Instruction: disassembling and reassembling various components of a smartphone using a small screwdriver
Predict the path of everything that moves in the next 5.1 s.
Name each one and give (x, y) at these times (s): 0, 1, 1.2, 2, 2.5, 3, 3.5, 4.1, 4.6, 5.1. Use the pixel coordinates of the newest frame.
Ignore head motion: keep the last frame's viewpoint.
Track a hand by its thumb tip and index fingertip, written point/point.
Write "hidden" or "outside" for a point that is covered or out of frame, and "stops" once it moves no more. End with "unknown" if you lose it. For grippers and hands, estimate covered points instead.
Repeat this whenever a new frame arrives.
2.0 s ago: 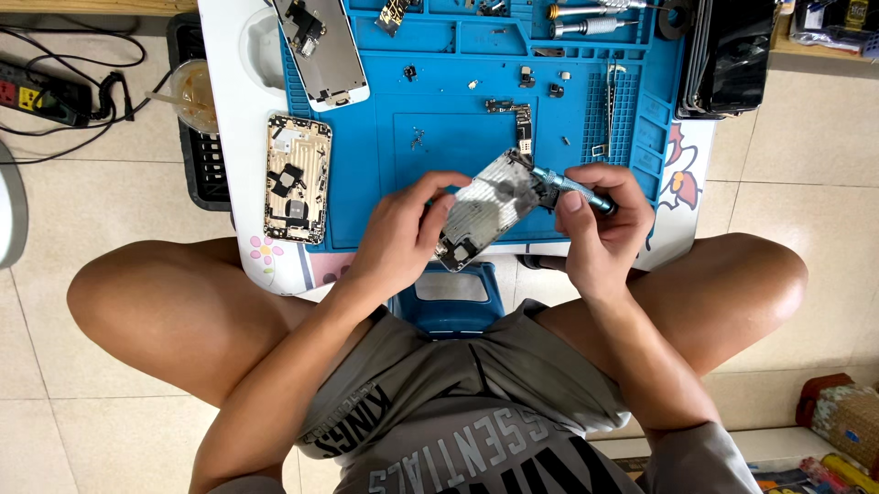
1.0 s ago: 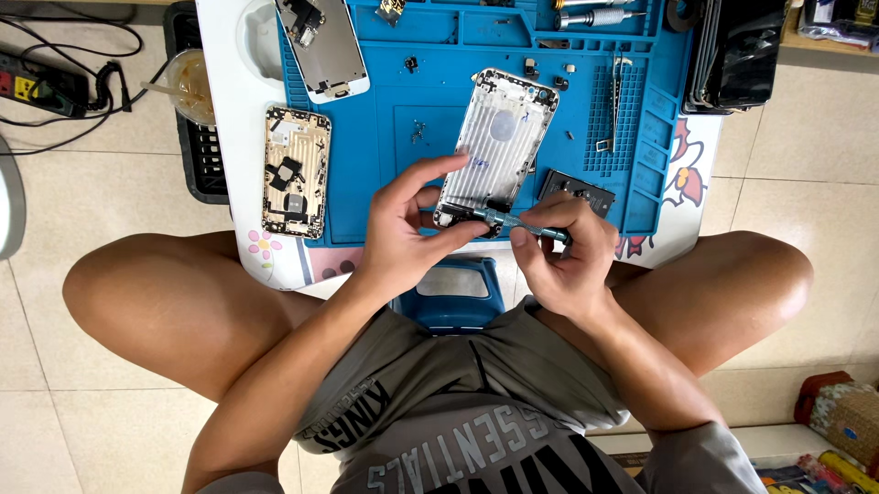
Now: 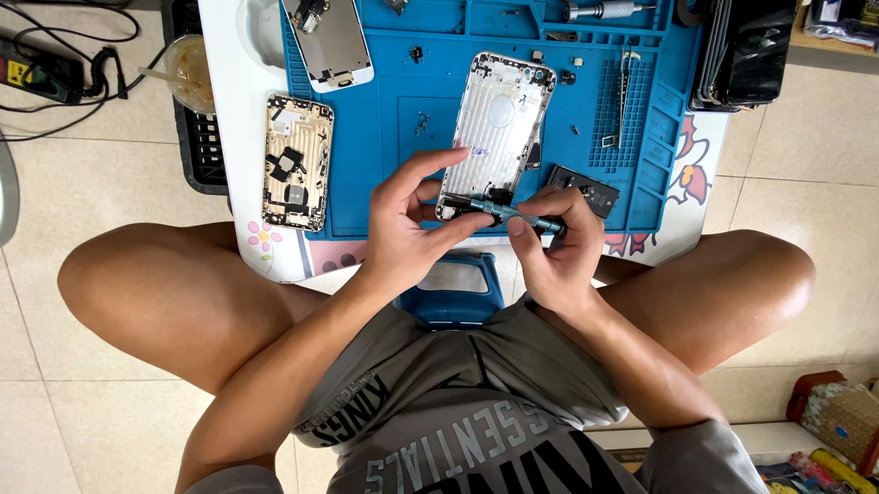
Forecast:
right hand: (515, 214)/(526, 209) (507, 209)/(511, 199) (515, 208)/(517, 195) (523, 195)/(509, 221) (507, 210)/(515, 211) (509, 205)/(515, 213) (507, 206)/(515, 220) (517, 197)/(516, 221) (510, 199)/(517, 220) (507, 211)/(516, 225)

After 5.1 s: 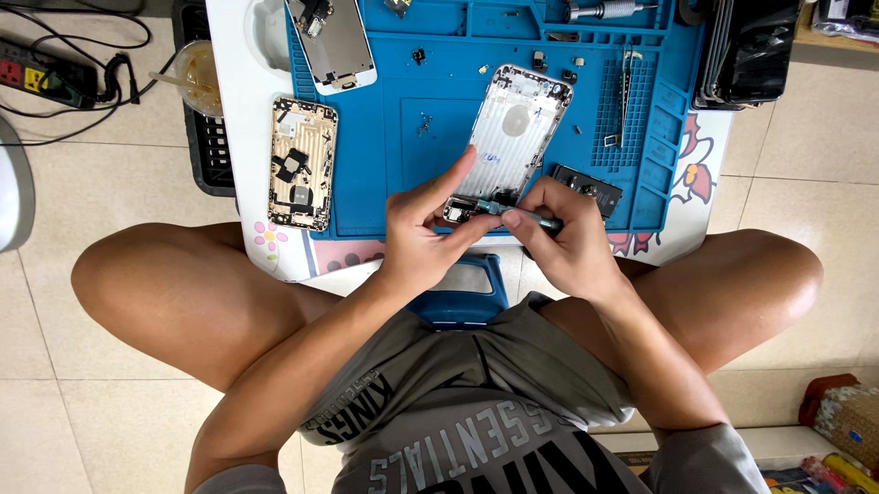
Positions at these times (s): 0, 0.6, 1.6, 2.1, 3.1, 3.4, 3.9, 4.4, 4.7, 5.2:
silver phone back housing: (508, 147) (512, 148) (527, 158) (509, 146) (497, 130) (509, 145) (536, 189) (510, 208) (498, 209) (499, 208)
small blue screwdriver: (504, 211) (506, 211) (513, 222) (511, 212) (582, 177) (603, 165) (662, 157) (605, 178) (590, 178) (590, 178)
left hand: (500, 225)/(471, 159) (503, 217)/(474, 149) (514, 230)/(494, 175) (502, 224)/(468, 155) (489, 207)/(453, 123) (479, 224)/(458, 136) (473, 218)/(468, 164) (466, 186)/(471, 167) (457, 180)/(468, 171) (456, 182)/(470, 173)
right hand: (509, 209)/(517, 223) (523, 187)/(517, 238) (540, 189)/(530, 248) (523, 212)/(526, 216) (607, 182)/(586, 188) (620, 182)/(607, 177) (671, 185)/(631, 146) (569, 182)/(565, 185) (555, 183)/(553, 191) (552, 181)/(549, 188)

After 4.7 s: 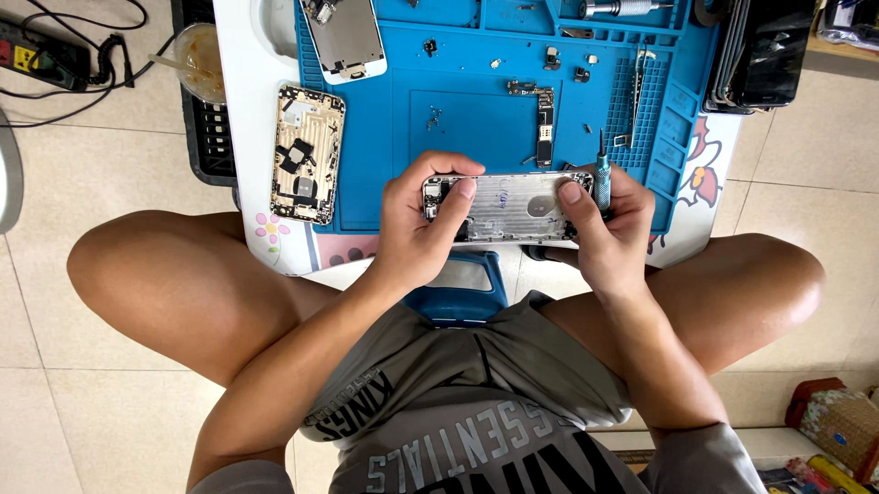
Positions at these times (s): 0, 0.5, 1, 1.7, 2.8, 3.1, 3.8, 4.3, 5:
silver phone back housing: (508, 207) (509, 207) (507, 198) (454, 141) (478, 169) (504, 207) (507, 221) (509, 222) (503, 218)
small blue screwdriver: (602, 178) (601, 178) (603, 166) (545, 171) (587, 197) (538, 195) (514, 200) (519, 198) (532, 191)
left hand: (469, 177)/(480, 168) (467, 179)/(483, 170) (465, 167)/(476, 153) (405, 148)/(407, 129) (447, 172)/(456, 132) (475, 195)/(486, 164) (476, 206)/(493, 185) (484, 200)/(495, 189) (478, 193)/(485, 184)
right hand: (565, 183)/(563, 190) (563, 180)/(558, 187) (600, 171)/(585, 191) (549, 172)/(538, 153) (567, 192)/(562, 192) (534, 193)/(530, 191) (511, 205)/(511, 187) (512, 200)/(518, 187) (508, 192)/(509, 181)

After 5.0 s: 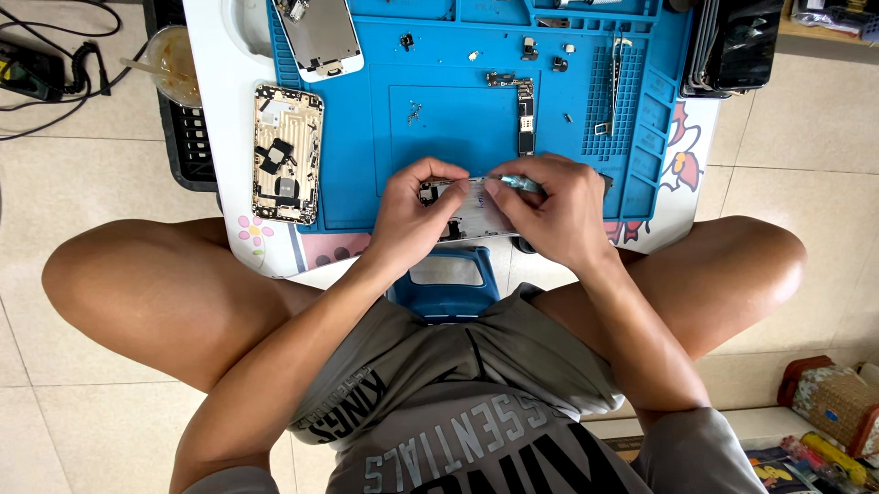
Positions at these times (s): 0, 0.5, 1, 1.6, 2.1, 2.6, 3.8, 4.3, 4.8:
small blue screwdriver: (516, 181) (511, 188) (509, 188) (505, 192) (511, 193) (543, 171) (509, 192) (505, 198) (533, 191)
left hand: (464, 186)/(470, 177) (470, 191)/(474, 183) (471, 190)/(476, 182) (473, 193)/(480, 187) (484, 207)/(480, 177) (447, 182)/(472, 177) (469, 187)/(475, 172) stops
right hand: (493, 183)/(493, 172) (489, 192)/(493, 182) (490, 193)/(495, 187) (486, 197)/(489, 188) (485, 188)/(486, 183) (513, 190)/(510, 181) (497, 189)/(495, 182) (497, 191)/(492, 186) (516, 183)/(503, 179)

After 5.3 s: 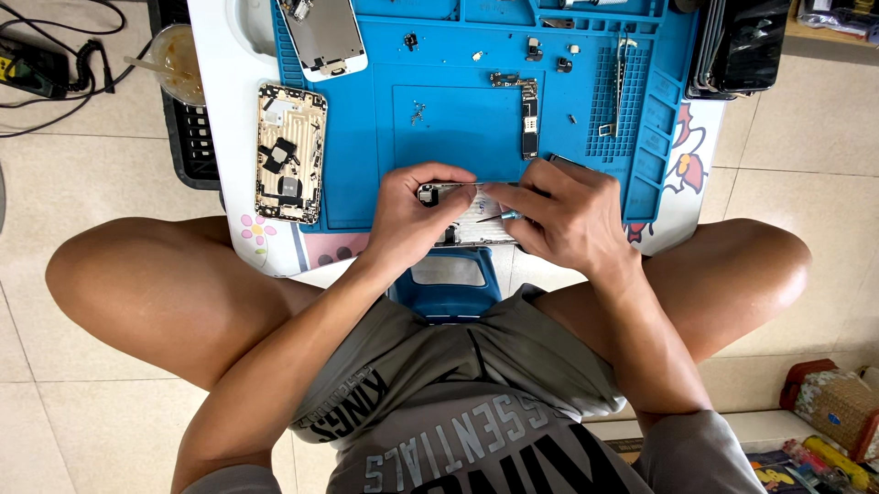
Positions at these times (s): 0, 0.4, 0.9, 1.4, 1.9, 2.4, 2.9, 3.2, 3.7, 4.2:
silver phone back housing: (489, 214) (490, 214) (490, 216) (488, 217) (490, 231) (486, 240) (485, 240) (487, 242) (485, 263) (490, 212)
small blue screwdriver: (510, 215) (505, 219) (504, 221) (503, 219) (538, 191) (516, 203) (515, 204) (514, 206) (507, 219) (556, 163)
left hand: (474, 195)/(477, 180) (474, 193)/(477, 178) (478, 192)/(476, 181) (477, 194)/(475, 183) (481, 210)/(484, 196) (478, 224)/(483, 208) (476, 220)/(482, 206) (476, 228)/(484, 213) (473, 236)/(479, 234) (471, 199)/(482, 192)
right hand: (503, 199)/(490, 195) (498, 204)/(487, 194) (496, 206)/(487, 198) (494, 206)/(488, 200) (506, 197)/(499, 195) (499, 208)/(493, 216) (494, 208)/(493, 213) (501, 213)/(497, 221) (493, 237)/(493, 247) (566, 180)/(515, 159)

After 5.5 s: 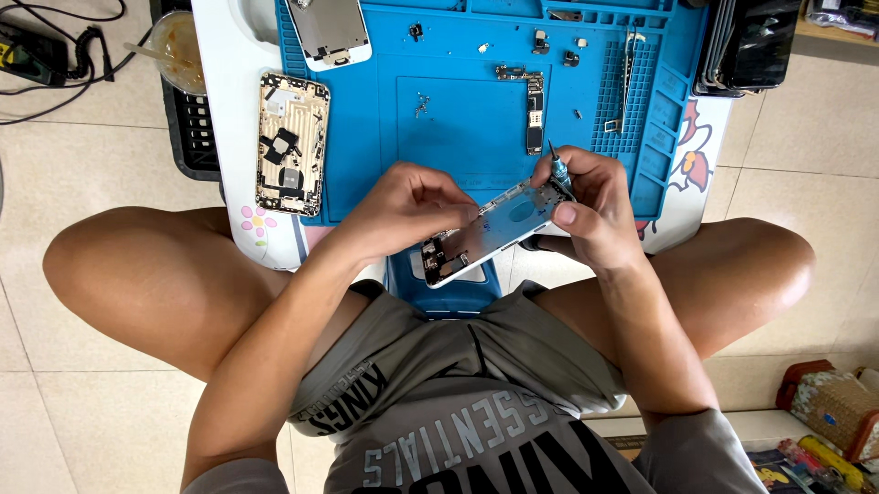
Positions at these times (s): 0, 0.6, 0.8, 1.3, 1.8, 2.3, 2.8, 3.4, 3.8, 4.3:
silver phone back housing: (494, 229) (496, 227) (496, 228) (495, 227) (490, 224) (489, 223) (487, 217) (489, 217) (496, 204) (496, 203)
small blue screwdriver: (560, 174) (562, 170) (561, 170) (560, 169) (551, 173) (553, 171) (552, 168) (556, 167) (571, 159) (569, 158)
left hand: (480, 217)/(480, 211) (478, 214)/(485, 208) (477, 216)/(483, 208) (480, 209)/(490, 202) (468, 214)/(480, 200) (470, 209)/(475, 199) (466, 199)/(473, 198) (469, 199)/(477, 193) (442, 156)/(476, 179) (446, 160)/(478, 184)
right hand: (548, 205)/(528, 177) (553, 201)/(532, 178) (551, 201)/(531, 178) (549, 198)/(530, 177) (532, 201)/(523, 178) (531, 201)/(525, 176) (532, 192)/(524, 172) (532, 195)/(526, 173) (551, 191)/(542, 168) (551, 190)/(543, 168)

